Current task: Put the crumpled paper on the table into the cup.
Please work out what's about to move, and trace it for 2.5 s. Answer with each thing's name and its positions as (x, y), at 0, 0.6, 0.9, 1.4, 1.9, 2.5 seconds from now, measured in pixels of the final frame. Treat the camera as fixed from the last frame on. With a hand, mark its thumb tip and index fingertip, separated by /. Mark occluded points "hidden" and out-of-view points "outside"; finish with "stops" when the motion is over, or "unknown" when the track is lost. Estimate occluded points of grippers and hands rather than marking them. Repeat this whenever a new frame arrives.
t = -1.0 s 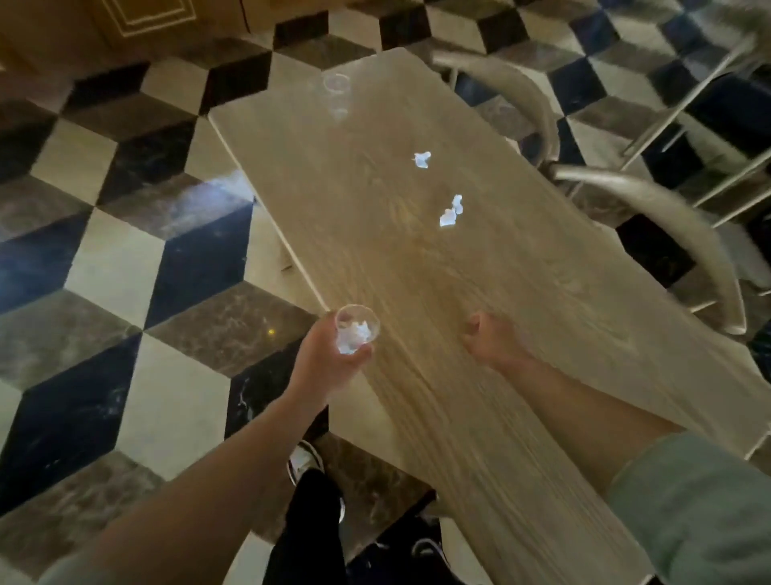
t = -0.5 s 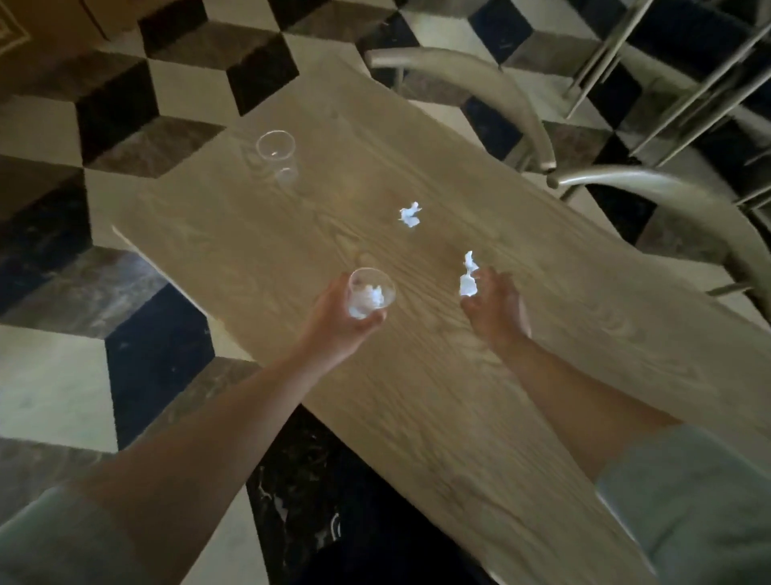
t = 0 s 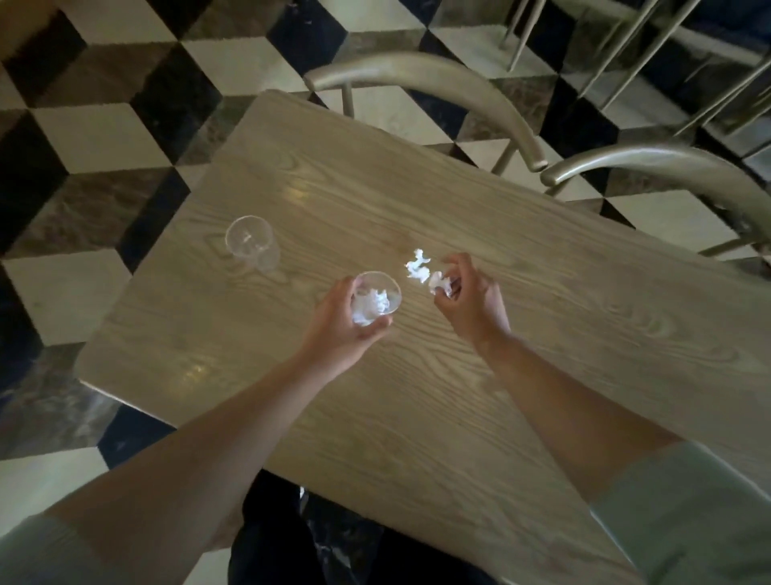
clear plastic cup with paper scraps: (375, 299) (220, 295) (186, 264) (171, 220) (60, 200) (31, 164)
empty clear plastic cup: (252, 241) (252, 241) (229, 222) (183, 183) (44, 182) (43, 160)
left hand: (391, 318)/(365, 288) (225, 305)/(219, 276) (189, 284)/(184, 246) (174, 238)/(170, 205) (66, 223)/(74, 189) (34, 186)/(53, 153)
right hand: (441, 294)/(443, 267) (196, 290)/(191, 287) (198, 229)/(186, 232) (155, 185)/(203, 170) (4, 203)/(13, 197) (2, 170)/(31, 167)

